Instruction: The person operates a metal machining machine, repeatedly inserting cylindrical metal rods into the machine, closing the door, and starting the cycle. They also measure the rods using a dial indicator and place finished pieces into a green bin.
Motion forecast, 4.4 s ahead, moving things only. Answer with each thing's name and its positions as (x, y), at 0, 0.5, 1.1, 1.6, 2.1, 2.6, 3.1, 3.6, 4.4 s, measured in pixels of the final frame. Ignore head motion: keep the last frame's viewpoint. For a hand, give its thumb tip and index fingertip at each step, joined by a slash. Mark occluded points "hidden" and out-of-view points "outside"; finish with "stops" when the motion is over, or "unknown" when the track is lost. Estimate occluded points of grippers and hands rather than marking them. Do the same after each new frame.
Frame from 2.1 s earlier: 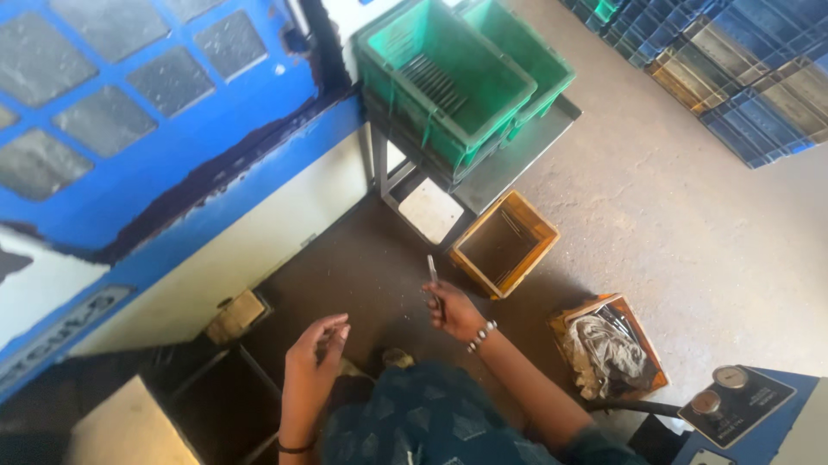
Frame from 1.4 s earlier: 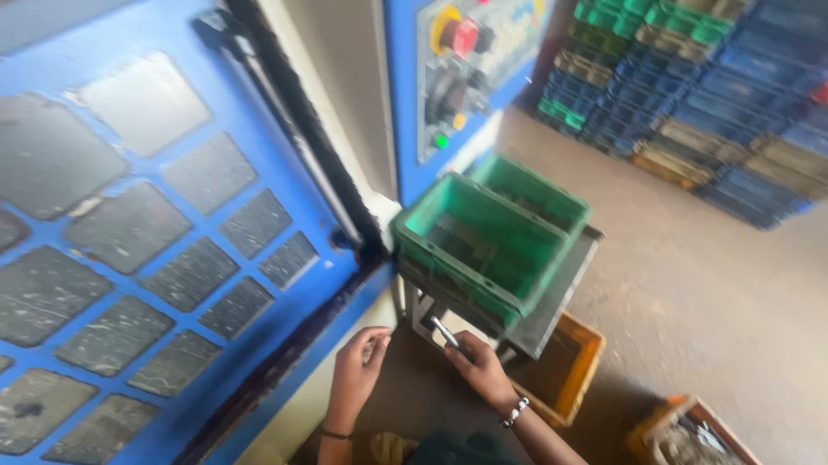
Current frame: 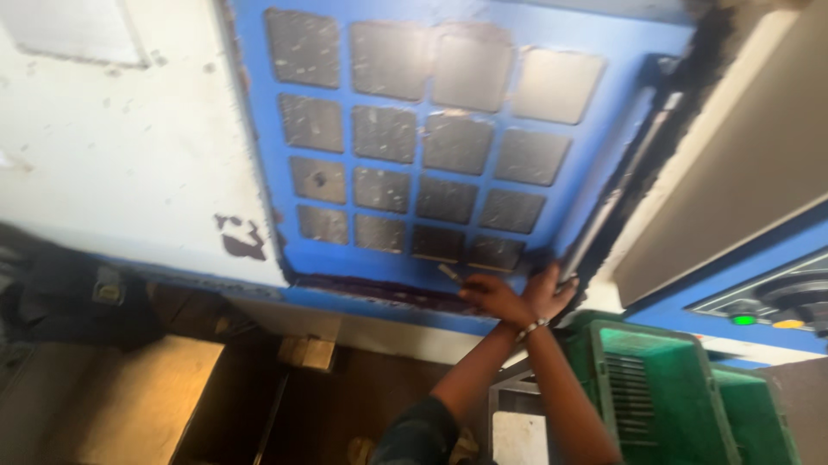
blue sliding machine door with windows: (424, 149) (403, 157) (318, 149) (291, 144) (319, 141) (399, 146) (409, 155) stops
cylindrical metal rod: (455, 278) (446, 268) (334, 291) (317, 297) (365, 295) (449, 280) (450, 273) stops
left hand: (585, 274)/(571, 261) (562, 274)/(547, 261) (445, 259)/(440, 256) (405, 245)/(399, 242) (455, 247)/(447, 246) (549, 260)/(537, 251) (567, 265)/(549, 254) (572, 266)/(556, 249) (569, 268)/(553, 249)
right hand: (457, 293)/(458, 287) (440, 282)/(445, 268) (332, 305)/(339, 300) (314, 311)/(318, 300) (368, 311)/(372, 309) (444, 290)/(442, 292) (444, 285)/(445, 286) stops

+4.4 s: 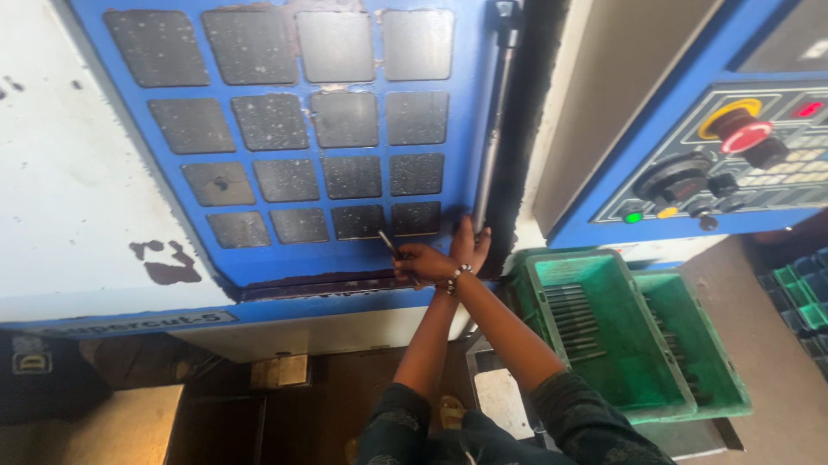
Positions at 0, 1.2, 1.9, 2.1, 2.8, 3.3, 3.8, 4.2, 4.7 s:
cylindrical metal rod: (395, 252) (388, 257) (383, 269) (383, 271) (382, 281) stops
right hand: (391, 263)/(390, 263) (386, 266)/(389, 272) (381, 279)/(389, 278) (381, 282)/(389, 279) (381, 292)/(388, 286) (381, 291)/(388, 290) (383, 292)/(388, 292) stops

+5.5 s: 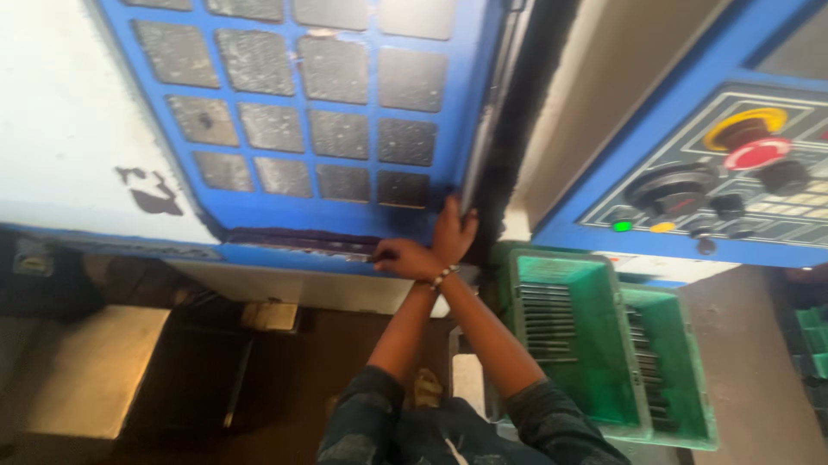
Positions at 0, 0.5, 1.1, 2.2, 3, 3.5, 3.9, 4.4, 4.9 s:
blue sliding machine door with windows: (304, 93) (304, 93) (278, 138) (254, 119) (241, 95) (235, 100) (238, 98) (241, 98) (234, 97)
cylindrical metal rod: (369, 258) (366, 243) (342, 240) (306, 227) (303, 252) (304, 258) (306, 252) (308, 248) (317, 238)
left hand: (478, 203)/(465, 187) (488, 207)/(470, 181) (459, 217)/(449, 195) (424, 219)/(415, 209) (421, 212)/(412, 197) (421, 202)/(408, 179) (424, 206)/(412, 184) (424, 208)/(415, 187) (420, 202)/(410, 197)
right hand: (366, 268)/(366, 257) (366, 256)/(367, 244) (344, 251)/(348, 250) (301, 224)/(317, 250) (296, 247)/(307, 252) (307, 254)/(310, 254) (305, 238)/(311, 240) (303, 230)/(307, 232) (303, 214)/(308, 222)

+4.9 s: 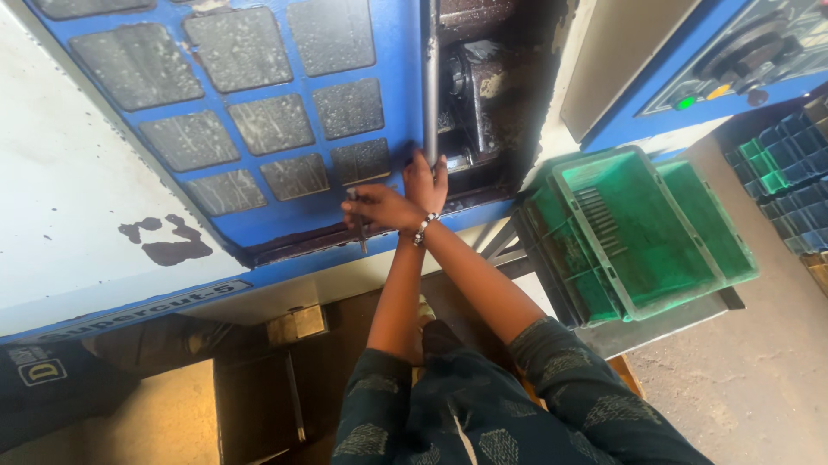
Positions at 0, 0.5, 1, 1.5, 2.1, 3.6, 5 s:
blue sliding machine door with windows: (226, 97) (173, 90) (151, 75) (171, 89) (261, 83) (267, 90) (279, 89)
cylindrical metal rod: (358, 223) (298, 242) (279, 262) (305, 258) (371, 208) (392, 221) (387, 205)
left hand: (445, 151)/(430, 150) (388, 182)/(374, 183) (365, 194)/(358, 195) (378, 189)/(360, 194) (469, 161)/(447, 156) (462, 137)/(435, 125) (466, 135)/(442, 122)
right hand: (337, 204)/(341, 211) (286, 248)/(286, 255) (271, 273)/(274, 279) (297, 266)/(304, 272) (363, 197)/(359, 203) (389, 239)/(368, 237) (377, 217)/(367, 217)

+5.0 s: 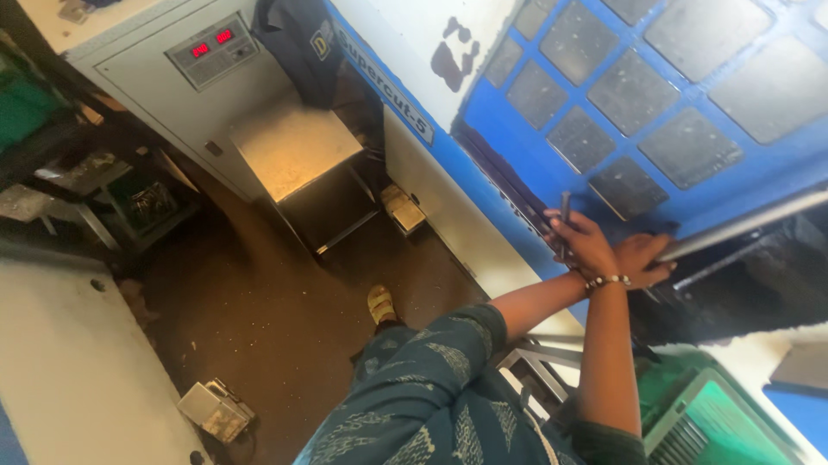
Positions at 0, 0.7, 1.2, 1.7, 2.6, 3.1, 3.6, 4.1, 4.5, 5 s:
blue sliding machine door with windows: (634, 71) (630, 99) (631, 97) (627, 94) (626, 103) (610, 104) (604, 94) (673, 89) (658, 54) (634, 39)
cylindrical metal rod: (565, 222) (566, 229) (566, 222) (564, 219) (561, 224) (560, 223) (556, 218) (546, 216) (550, 220) (562, 206)
left hand: (690, 263)/(690, 232) (692, 262)/(691, 236) (693, 266)/(691, 233) (691, 268)/(693, 234) (686, 269)/(686, 236) (685, 270)/(686, 238) (669, 274)/(670, 241) (662, 264)/(654, 249) (665, 260)/(657, 246) (681, 274)/(679, 256)
right hand: (549, 217)/(543, 210) (550, 221)/(544, 213) (549, 212)/(545, 204) (546, 210)/(542, 201) (540, 210)/(536, 202) (540, 213)/(536, 207) (534, 212)/(532, 200) (530, 214)/(532, 206) (535, 218)/(536, 215) (544, 202)/(543, 206)

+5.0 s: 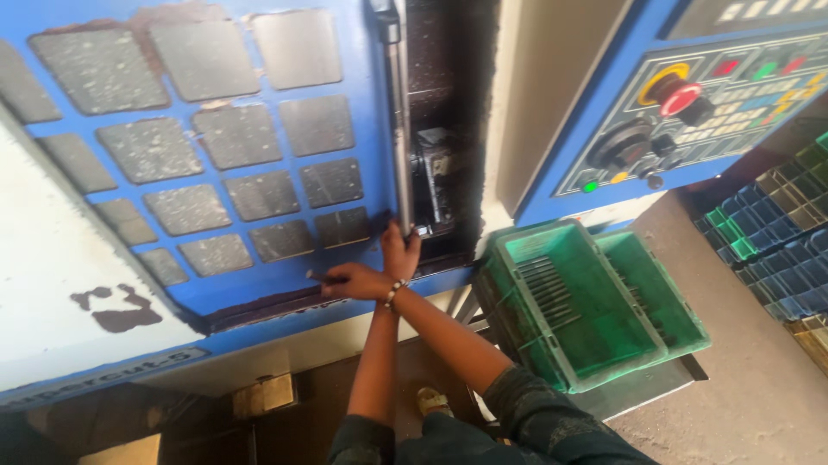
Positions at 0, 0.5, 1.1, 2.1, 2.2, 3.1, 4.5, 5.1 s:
blue sliding machine door with windows: (213, 161) (224, 160) (222, 164) (181, 173) (175, 177) (117, 166) (143, 217) (151, 220)
cylindrical metal rod: (325, 278) (312, 273) (261, 296) (242, 324) (251, 315) (367, 294) (301, 207) (294, 225)
left hand: (419, 221)/(407, 215) (412, 224)/(395, 212) (364, 231)/(345, 218) (359, 263)/(345, 251) (354, 267)/(342, 258) (284, 271)/(275, 284) (225, 287)/(224, 288) (228, 286)/(228, 288)
right hand: (312, 291)/(317, 291) (300, 288)/(304, 285) (249, 313)/(255, 311) (240, 337)/(232, 332) (241, 331)/(229, 326) (354, 302)/(351, 309) (316, 170)/(299, 176) (297, 174)/(287, 188)

